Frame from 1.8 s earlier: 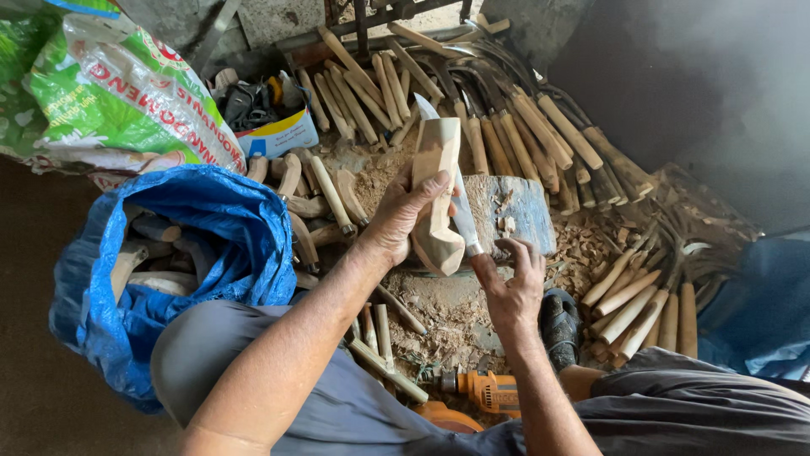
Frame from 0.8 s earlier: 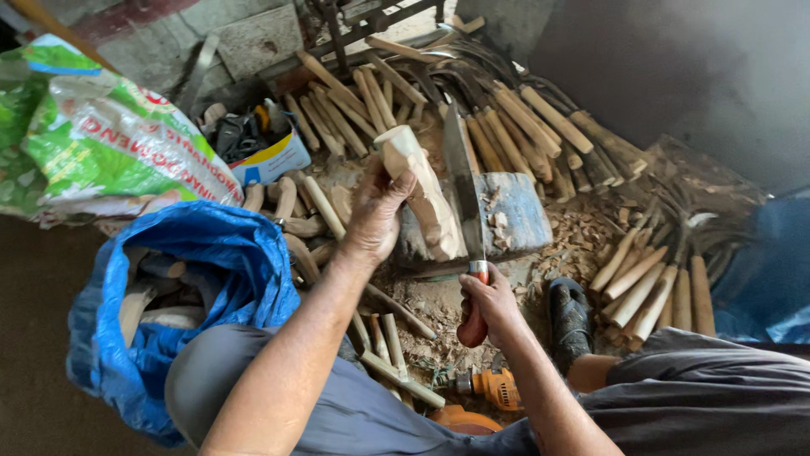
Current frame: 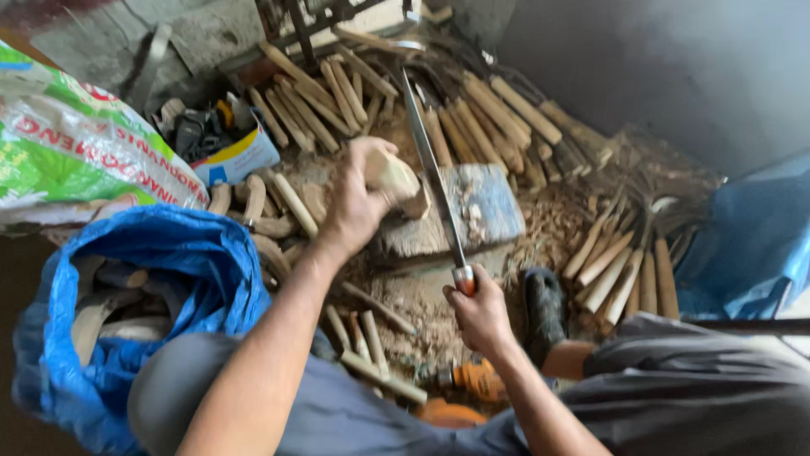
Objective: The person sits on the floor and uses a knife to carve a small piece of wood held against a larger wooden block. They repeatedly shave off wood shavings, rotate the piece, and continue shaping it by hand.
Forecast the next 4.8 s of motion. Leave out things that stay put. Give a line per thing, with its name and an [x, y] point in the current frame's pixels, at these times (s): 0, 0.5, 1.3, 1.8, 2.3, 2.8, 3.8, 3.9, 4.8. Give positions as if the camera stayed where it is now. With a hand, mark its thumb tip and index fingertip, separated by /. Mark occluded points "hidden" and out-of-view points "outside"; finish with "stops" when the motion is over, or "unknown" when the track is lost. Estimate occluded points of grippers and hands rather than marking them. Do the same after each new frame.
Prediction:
pale carved wooden handle blank: [395, 181] [412, 241] [407, 219] [406, 216] [408, 240] [407, 251] [391, 181] [383, 192] [396, 173]
long knife with orange-red handle: [438, 190] [432, 198] [434, 187] [432, 197] [424, 199] [421, 212] [445, 191] [446, 203] [445, 162]
left hand: [408, 191]/[386, 156] [427, 247]/[414, 216] [425, 247]/[410, 215] [421, 239]/[402, 208] [423, 250]/[404, 205] [418, 236]/[401, 201] [389, 207]/[367, 177] [376, 197]/[357, 165] [358, 126]/[372, 142]
right hand: [449, 290]/[459, 285] [443, 293]/[450, 284] [448, 286]/[452, 280] [449, 284]/[449, 277] [444, 280]/[445, 278] [441, 291]/[441, 278] [438, 291]/[447, 285] [443, 285]/[454, 279] [454, 285]/[465, 284]

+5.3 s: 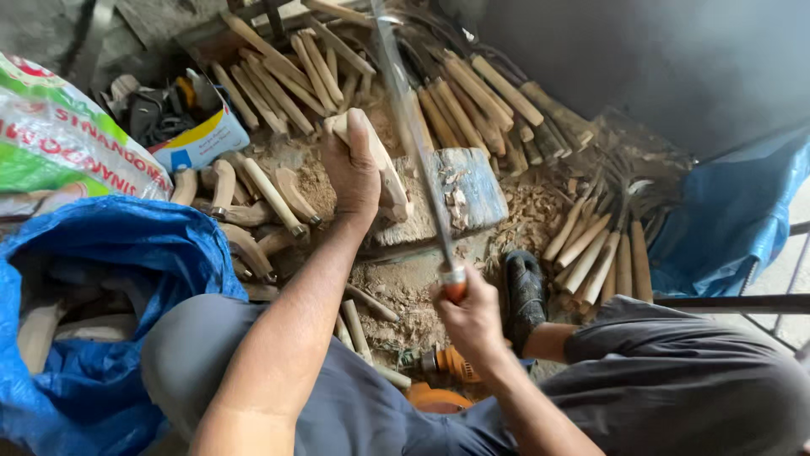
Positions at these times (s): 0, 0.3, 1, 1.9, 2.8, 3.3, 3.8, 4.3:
pale carved wooden handle blank: [378, 165] [381, 157] [379, 172] [369, 183] [380, 156] stops
long knife with orange-red handle: [423, 165] [418, 178] [438, 170] [423, 197] [452, 150] [444, 145] [431, 152] [440, 151]
left hand: [360, 117]/[365, 133] [368, 121]/[370, 115] [357, 125]/[360, 128] [346, 127]/[330, 113] [368, 118]/[361, 116] [368, 119]/[356, 110] [366, 128]/[355, 120] [369, 130]/[358, 118]
right hand: [439, 290]/[444, 285] [438, 284]/[441, 278] [448, 285]/[453, 283] [429, 291]/[431, 275] [442, 272]/[458, 275] [447, 269]/[458, 268] [447, 282]/[454, 274] [452, 281]/[460, 275]

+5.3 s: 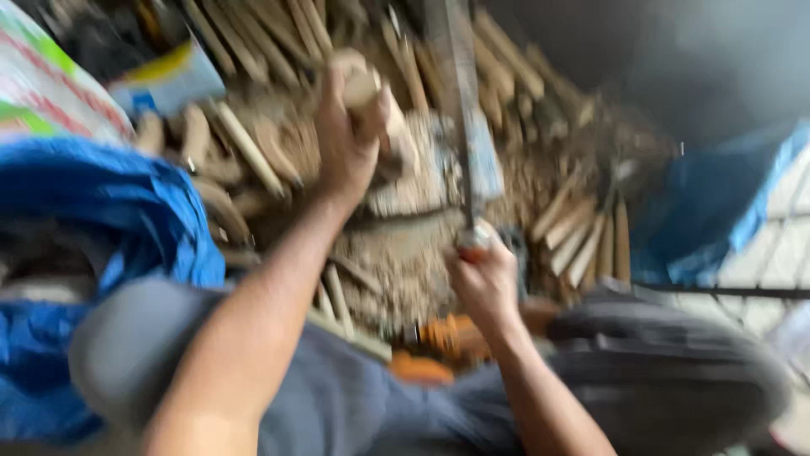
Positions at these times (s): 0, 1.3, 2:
pale carved wooden handle blank: [387, 124] [398, 135] [401, 138]
long knife with orange-red handle: [459, 127] [452, 164] [472, 143]
left hand: [388, 86]/[366, 68] [396, 91]/[377, 75] [389, 104]/[372, 82]
right hand: [455, 249]/[461, 247] [448, 253]/[466, 227] [462, 253]/[471, 253]

